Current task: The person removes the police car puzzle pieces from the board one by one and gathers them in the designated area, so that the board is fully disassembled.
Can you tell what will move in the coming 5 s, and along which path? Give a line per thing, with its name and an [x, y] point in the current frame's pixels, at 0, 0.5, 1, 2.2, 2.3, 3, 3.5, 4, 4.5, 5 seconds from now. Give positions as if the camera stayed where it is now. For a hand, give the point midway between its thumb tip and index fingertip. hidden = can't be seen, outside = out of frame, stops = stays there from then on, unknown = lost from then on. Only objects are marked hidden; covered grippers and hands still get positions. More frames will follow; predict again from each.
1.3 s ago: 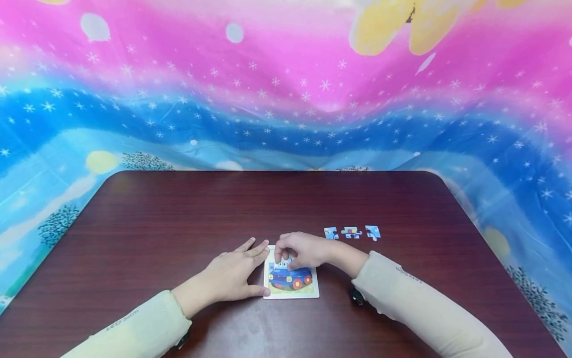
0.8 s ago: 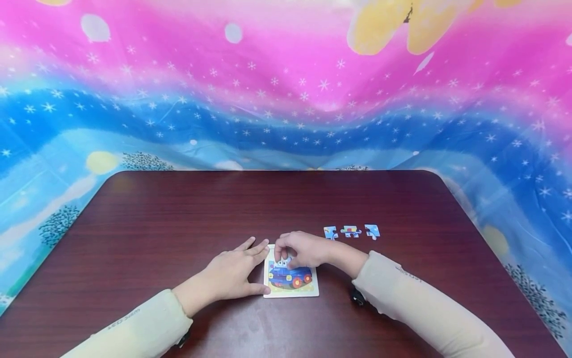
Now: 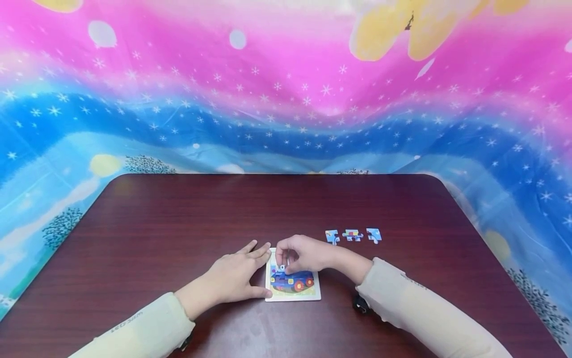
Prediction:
blue puzzle piece with cartoon eye and car hood: [279, 271] [278, 270] [280, 265] [309, 249] [311, 248] [333, 249] [339, 253] stops
right hand: [285, 271] [285, 271] [287, 264] [315, 249] [317, 247] [340, 247] [345, 251] [345, 252] [347, 249] [327, 252]

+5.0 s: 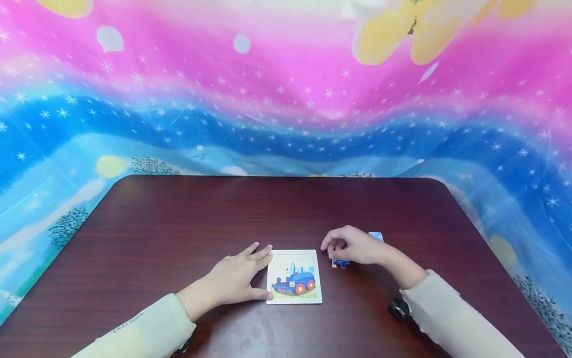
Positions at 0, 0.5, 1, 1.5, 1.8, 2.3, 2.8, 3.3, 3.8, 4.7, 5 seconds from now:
blue puzzle piece with yellow badge: [294, 275] [294, 275] [294, 275] [294, 276] [294, 276] [293, 275] [294, 272] [296, 270] [304, 266] [332, 259] [344, 257]
right hand: [329, 255] [303, 268] [300, 271] [299, 270] [299, 270] [298, 269] [296, 268] [297, 267] [306, 259] [332, 253] [345, 249]

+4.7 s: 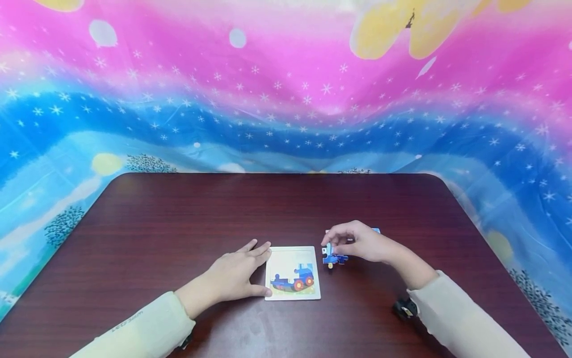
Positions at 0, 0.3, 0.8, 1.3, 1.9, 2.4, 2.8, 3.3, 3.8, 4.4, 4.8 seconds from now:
blue puzzle piece with yellow badge: [330, 256] [342, 253] [357, 251] [361, 255] stops
right hand: [331, 250] [343, 246] [360, 244] [362, 247] [364, 242] [328, 248] [307, 264] [303, 277] stops

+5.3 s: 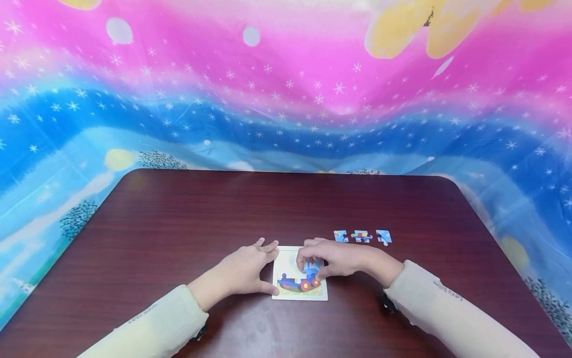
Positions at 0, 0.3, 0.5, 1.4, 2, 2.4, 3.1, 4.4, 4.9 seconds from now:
blue puzzle piece with rear car window: [313, 270] [313, 269] [313, 269] [313, 266] [327, 255] [344, 249] [380, 243] [396, 259] [394, 260]
right hand: [311, 279] [311, 276] [310, 273] [312, 266] [327, 254] [344, 246] [380, 240] [395, 254] [400, 252]

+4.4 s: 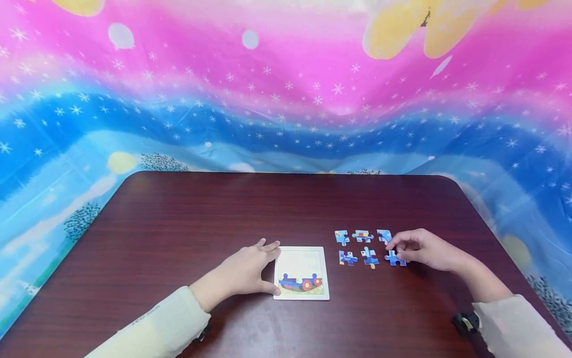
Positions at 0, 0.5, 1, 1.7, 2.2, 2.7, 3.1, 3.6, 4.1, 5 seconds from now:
right hand: [396, 253] [401, 251] [392, 250] [340, 251] [305, 267] [294, 279] stops

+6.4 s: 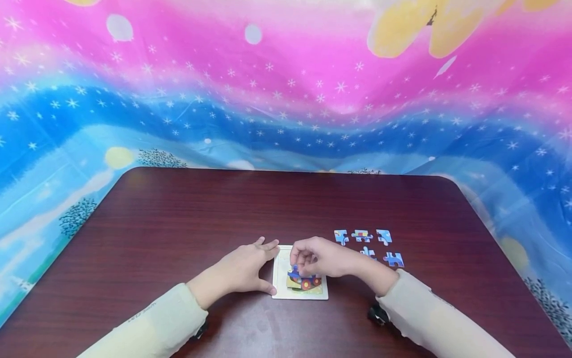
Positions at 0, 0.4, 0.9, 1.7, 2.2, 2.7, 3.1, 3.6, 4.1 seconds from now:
blue and yellow corner puzzle piece with bumper: [294, 280] [304, 273] [321, 267] [346, 275] [352, 281] stops
right hand: [299, 272] [307, 266] [325, 259] [350, 267] [354, 273] [359, 268] [346, 265] [319, 270] [308, 283]

